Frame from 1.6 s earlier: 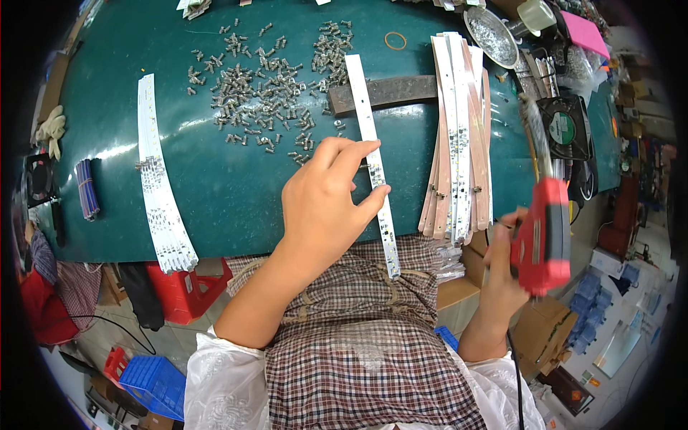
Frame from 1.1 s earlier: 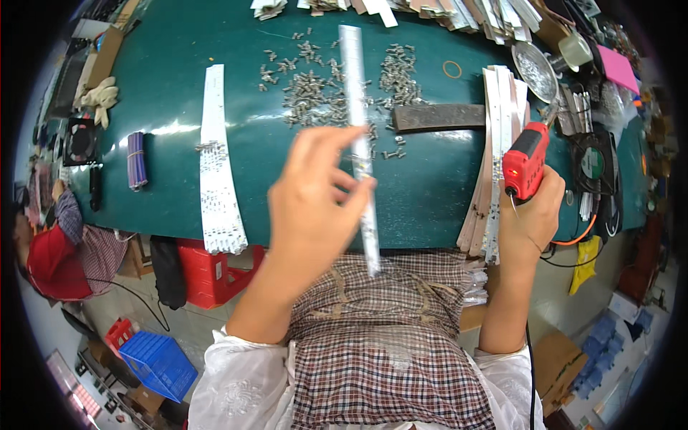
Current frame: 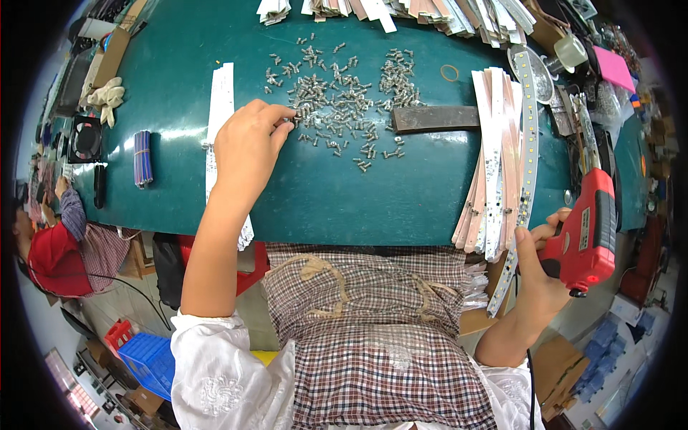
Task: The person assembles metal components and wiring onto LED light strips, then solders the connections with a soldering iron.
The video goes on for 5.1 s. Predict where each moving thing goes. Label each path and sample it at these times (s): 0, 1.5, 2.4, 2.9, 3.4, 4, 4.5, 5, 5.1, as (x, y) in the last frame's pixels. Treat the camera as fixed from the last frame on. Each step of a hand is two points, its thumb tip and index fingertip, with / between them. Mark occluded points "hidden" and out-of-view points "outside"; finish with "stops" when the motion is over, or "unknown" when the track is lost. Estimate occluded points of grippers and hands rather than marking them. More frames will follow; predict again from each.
red soldering gun: (590, 215) (512, 223) (508, 240) (496, 244) (516, 279) (483, 278) (480, 276) (486, 279) (485, 279)
white LED strip: (528, 188) (435, 195) (438, 196) (434, 194) (421, 185) stops
small metal component: (294, 119) (427, 217) (428, 215) (429, 212) (414, 182) (413, 177) stops
left hand: (284, 125)/(284, 116) (420, 210)/(417, 194) (424, 212)/(422, 194) (421, 205)/(422, 193) (408, 184)/(404, 167) (405, 185)/(415, 169) stops
right hand: (517, 232)/(561, 209) (439, 251)/(477, 223) (432, 256)/(469, 233) (427, 248)/(460, 230) (463, 288)/(469, 269) (451, 294)/(453, 291) (447, 293)/(448, 288) (453, 292)/(455, 294) (452, 292)/(455, 293)

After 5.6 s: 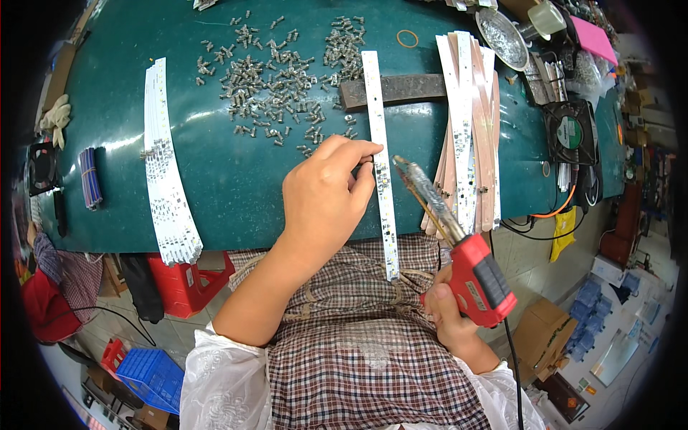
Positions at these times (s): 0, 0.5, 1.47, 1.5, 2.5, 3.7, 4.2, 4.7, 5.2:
red soldering gun: (474, 268) (476, 265) (518, 260) (529, 257) (487, 126) (618, 248) (569, 247) (554, 233) (528, 191)
white LED strip: (381, 166) (382, 166) (381, 166) (380, 166) (385, 166) (174, 156) hidden hidden hidden
white LED strip: hidden hidden hidden hidden (464, 128) (557, 175) (474, 198) (454, 197) (437, 179)
right hand: (435, 286)/(436, 285) (439, 285)/(443, 280) (464, 277)/(468, 268) (474, 270)/(481, 259) (471, 158)/(499, 138) (539, 241)/(586, 226) (479, 273)/(534, 242) (465, 265)/(517, 231) (450, 221)/(487, 189)

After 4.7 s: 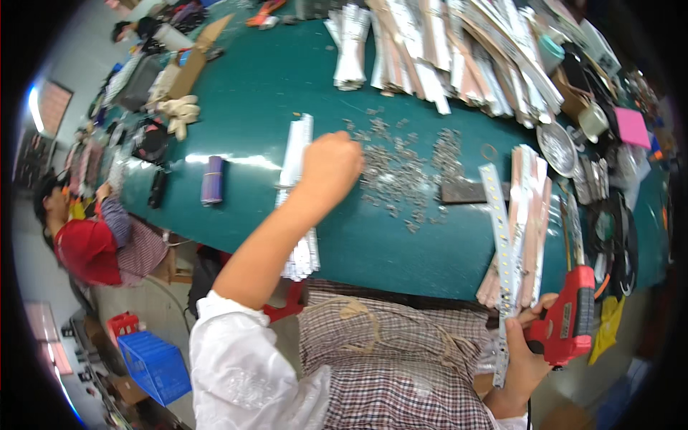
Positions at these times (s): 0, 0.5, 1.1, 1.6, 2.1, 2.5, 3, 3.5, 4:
red soldering gun: (572, 303) (557, 274) (545, 288) (525, 290) (524, 293) (526, 292) (524, 291) (523, 291) (524, 298)
white LED strip: (505, 274) (496, 262) (491, 262) (467, 261) stops
left hand: (358, 158)/(353, 158) (437, 240)/(438, 233) (469, 276)/(472, 267) (451, 275)/(450, 263) (450, 273)/(449, 262) (452, 277)/(451, 266) stops
right hand: (505, 326)/(545, 302) (500, 293)/(529, 272) (484, 300)/(512, 279) (458, 308)/(491, 287) (458, 309)/(490, 291) stops

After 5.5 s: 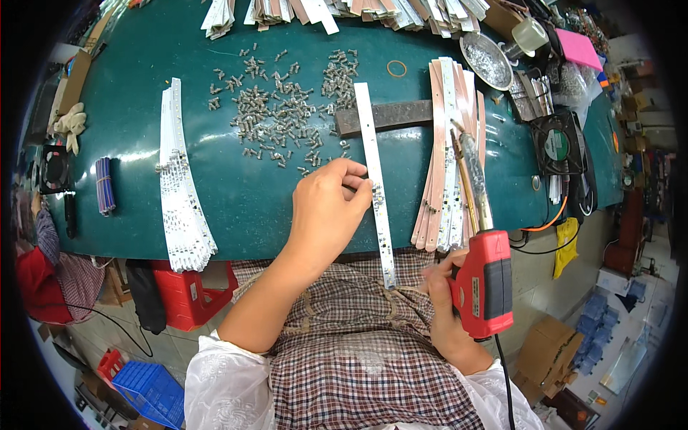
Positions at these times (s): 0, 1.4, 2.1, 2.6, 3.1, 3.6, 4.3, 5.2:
red soldering gun: (486, 269) (450, 275) (450, 274) (527, 262) (452, 137) (458, 122) (470, 122) (580, 198)
white LED strip: (377, 186) (377, 185) (377, 185) (376, 184) (378, 184) (344, 162) (190, 170) (189, 170)
left hand: (365, 186)/(360, 176) (362, 187)/(373, 172) (362, 188)/(373, 172) (363, 187)/(375, 172) (379, 205)/(378, 172) (345, 195)/(341, 145) (188, 165)/(170, 136) (192, 173)/(177, 172)
right hand: (428, 284)/(439, 263) (416, 297)/(420, 275) (417, 289)/(421, 290) (475, 269)/(481, 261) (437, 174)/(472, 143) (440, 158)/(474, 137) (457, 155)/(483, 135) (504, 218)/(547, 190)

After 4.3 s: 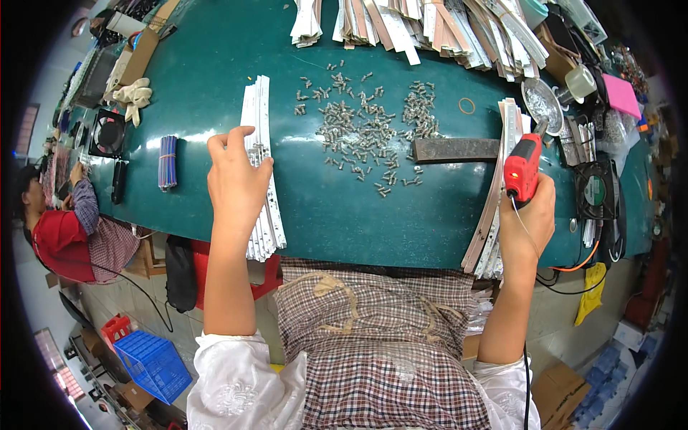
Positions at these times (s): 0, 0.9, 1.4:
red soldering gun: (523, 163) (607, 240) (593, 258)
white LED strip: hidden (548, 227) (530, 236)
left hand: (263, 161)/(249, 131) (265, 170)/(251, 166) (338, 151)/(338, 146)
right hand: (509, 192)/(533, 176) (543, 252)/(581, 231) (515, 281)/(562, 250)

